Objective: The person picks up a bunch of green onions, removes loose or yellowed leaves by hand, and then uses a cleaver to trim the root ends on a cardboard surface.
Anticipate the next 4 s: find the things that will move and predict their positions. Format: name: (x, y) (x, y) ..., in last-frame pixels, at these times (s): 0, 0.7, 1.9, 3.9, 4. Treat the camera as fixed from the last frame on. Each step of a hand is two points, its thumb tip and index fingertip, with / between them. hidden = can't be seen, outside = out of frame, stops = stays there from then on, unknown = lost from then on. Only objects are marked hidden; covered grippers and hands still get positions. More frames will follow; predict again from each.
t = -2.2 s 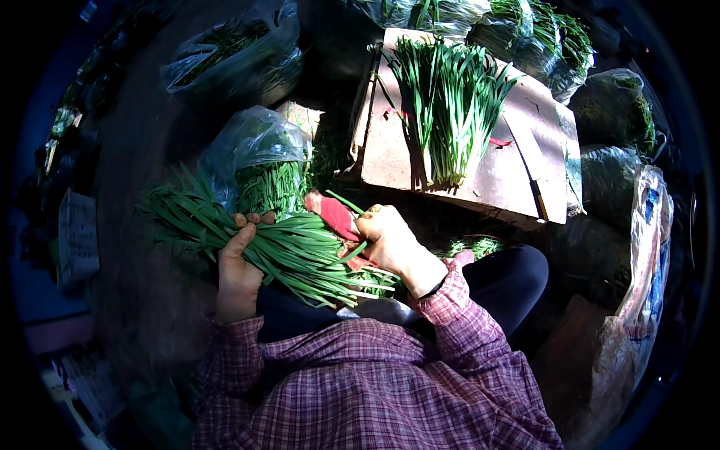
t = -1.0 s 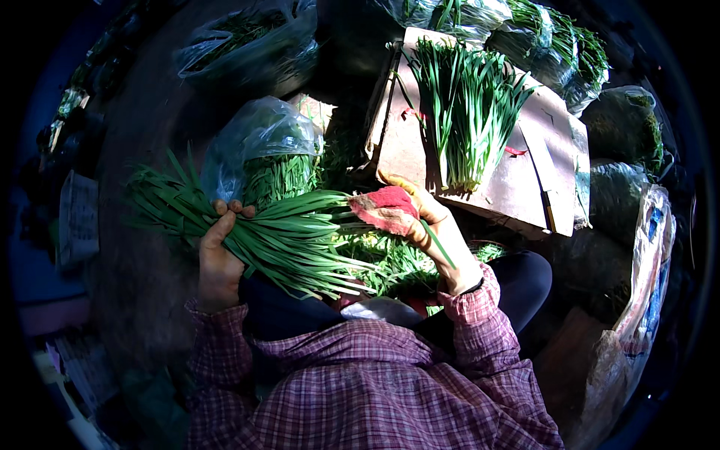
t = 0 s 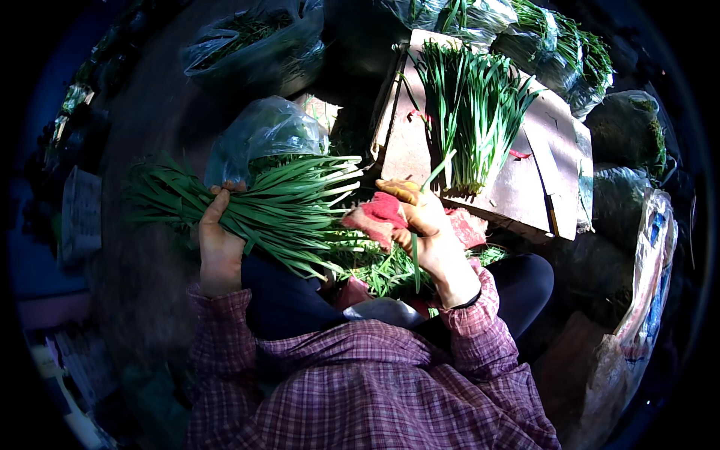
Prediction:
handful of green onions: (257, 211) (250, 218) (258, 197) stops
red cloth: (380, 218) (339, 188) (402, 244) stops
left hand: (222, 193)/(215, 191) (215, 197)/(207, 192) (217, 177)/(213, 176) (220, 177)/(220, 173) (221, 177)/(220, 173)
right hand: (383, 227)/(386, 212) (342, 209)/(344, 196) (408, 196)/(406, 186) (399, 207)/(394, 193) (397, 207)/(394, 188)

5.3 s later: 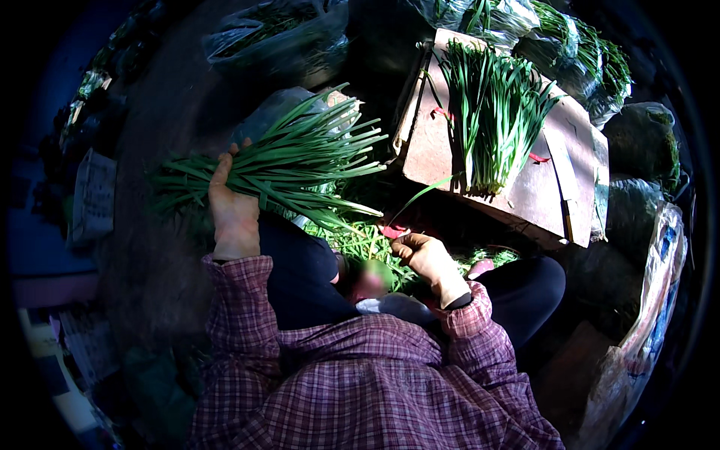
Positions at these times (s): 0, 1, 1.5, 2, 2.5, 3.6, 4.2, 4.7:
handful of green onions: (272, 171) (299, 173) (262, 171) (291, 167) (328, 182) (341, 187) (325, 125) (305, 169)
left hand: (229, 156)/(229, 151) (251, 164)/(248, 162) (210, 162)/(213, 154) (246, 167)/(243, 162) (293, 178)/(295, 166) (323, 220)/(376, 219) (371, 184)/(369, 157) (302, 154)/(311, 132)
right hand: (397, 242)/(397, 237) (370, 219)/(358, 226) (381, 247)/(390, 245) (411, 178)/(387, 147) (434, 112)/(418, 98) (333, 335)/(304, 323) (362, 243)/(374, 210) (382, 222)/(378, 213)

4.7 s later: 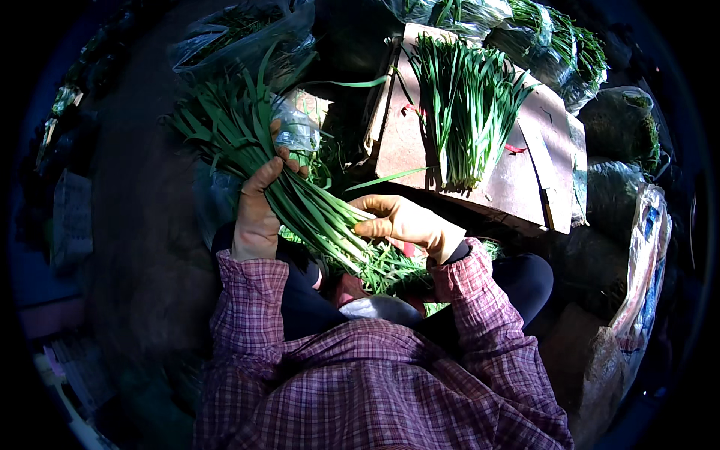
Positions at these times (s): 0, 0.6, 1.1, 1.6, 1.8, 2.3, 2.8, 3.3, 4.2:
handful of green onions: (276, 178) (245, 173) (253, 209) (255, 194) (250, 202) (261, 205) (255, 191) (257, 195) (255, 176)
red cloth: (405, 247) (389, 222) (390, 252) (413, 247) (451, 227) (440, 220) (411, 231) (410, 230) (393, 230)
left hand: (271, 163)/(280, 138) (240, 161)/(237, 148) (224, 192)/(224, 177) (260, 187)/(265, 175) (241, 191)/(243, 182) (256, 190)/(258, 179) (222, 173)/(226, 166) (225, 181)/(232, 172) (213, 168)/(218, 152)
right hand: (358, 227)/(354, 217) (400, 247)/(403, 237) (370, 239)/(373, 222) (378, 224)/(378, 201) (431, 210)/(432, 186) (427, 203)/(428, 184) (390, 242)/(389, 219) (389, 240)/(392, 222) (390, 245)/(398, 228)

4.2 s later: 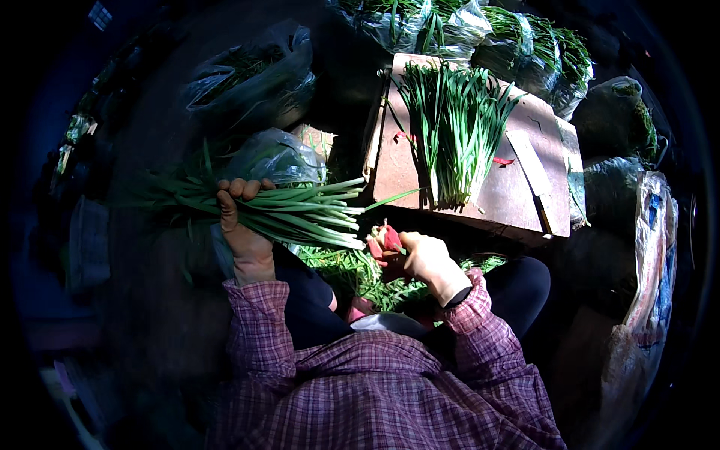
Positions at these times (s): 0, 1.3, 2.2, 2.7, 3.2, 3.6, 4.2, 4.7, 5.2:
handful of green onions: (261, 205) (348, 200) (386, 101) (322, 167) (308, 170) (317, 182) (340, 200) (333, 214) (341, 212)
red cloth: (386, 246) (394, 279) stops
left hand: (225, 199)/(228, 186) (366, 228)/(379, 222) (387, 149)/(389, 135) (350, 186)/(362, 164) (329, 181)/(332, 170) (336, 205)/(348, 179) (295, 202)/(311, 191) (349, 237)/(371, 224) (357, 246)/(380, 227)
right hand: (389, 262)/(396, 247) (377, 258)/(391, 248) (400, 143)/(397, 135) (371, 231)/(382, 208) (393, 245)/(399, 236) (351, 258)/(356, 249) (388, 255)/(396, 247) (362, 272)/(372, 257) (366, 259)/(368, 251)

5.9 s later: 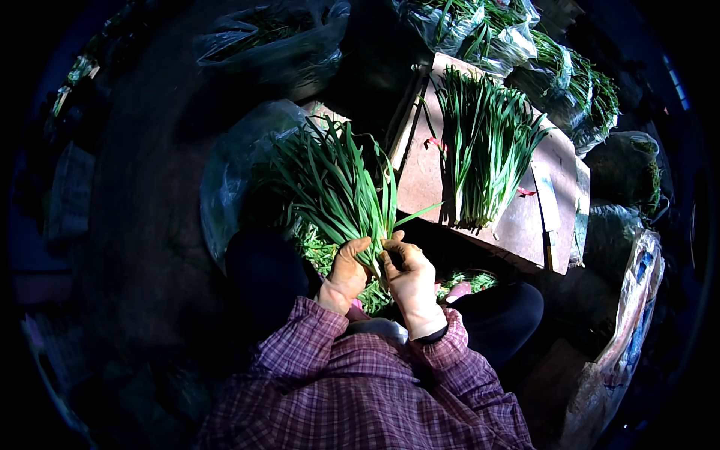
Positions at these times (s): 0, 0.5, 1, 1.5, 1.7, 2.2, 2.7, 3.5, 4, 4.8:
handful of green onions: (351, 205) (353, 198) (352, 194) (350, 189) (354, 196) (346, 210) (337, 212) (496, 141) (487, 146) (481, 152)
left hand: (369, 239)/(389, 228) (379, 245)/(380, 226) (381, 254)/(381, 227) (378, 256)/(376, 233) (378, 254)/(375, 234) (368, 237)/(371, 222) (342, 250)/(365, 211) (476, 113)/(460, 84) (500, 180)/(502, 182) (418, 145)/(417, 133)
right hand: (383, 256)/(389, 244) (404, 239)/(405, 230) (392, 203)/(391, 193) (386, 198)/(391, 199) (389, 193)/(392, 196) (389, 235)/(402, 226) (353, 293)/(364, 270) (487, 185)/(488, 186) (516, 205)/(513, 207) (526, 196)/(521, 191)

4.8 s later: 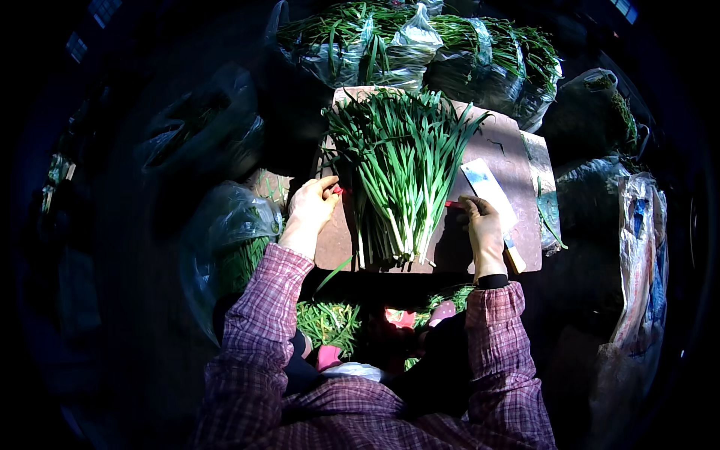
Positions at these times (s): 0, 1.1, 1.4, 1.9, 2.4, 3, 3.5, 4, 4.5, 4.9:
handful of green onions: (403, 174) (368, 186) (365, 184) (372, 189) (374, 187) (360, 175) (371, 185) (367, 186) (357, 182) (361, 184)
large pile of green onions: (377, 186) (358, 199) (357, 197) (366, 202) (360, 202) (345, 192) (366, 197) (359, 195) (350, 195) (358, 194)
red twist tie: (453, 204) (406, 218) (430, 201) (442, 167) (440, 165) (439, 168) (443, 167) (442, 164) (437, 205) (420, 211)
left hand: (334, 194)/(332, 181) (410, 226)/(409, 221) (425, 221)/(427, 214) (419, 211)/(420, 204) (418, 251)/(424, 242) (442, 211)/(445, 205) (426, 199)/(424, 192) (426, 202)/(423, 196) (429, 206)/(431, 199) (427, 186)/(422, 186)
right hand: (467, 201)/(461, 198) (433, 178)/(429, 177) (437, 194)/(436, 181) (416, 248)/(446, 189) (424, 243)/(445, 190) (436, 232)/(442, 203) (421, 244)/(437, 199) (429, 167)/(436, 172) (439, 201)/(441, 198) (430, 201)/(435, 199)

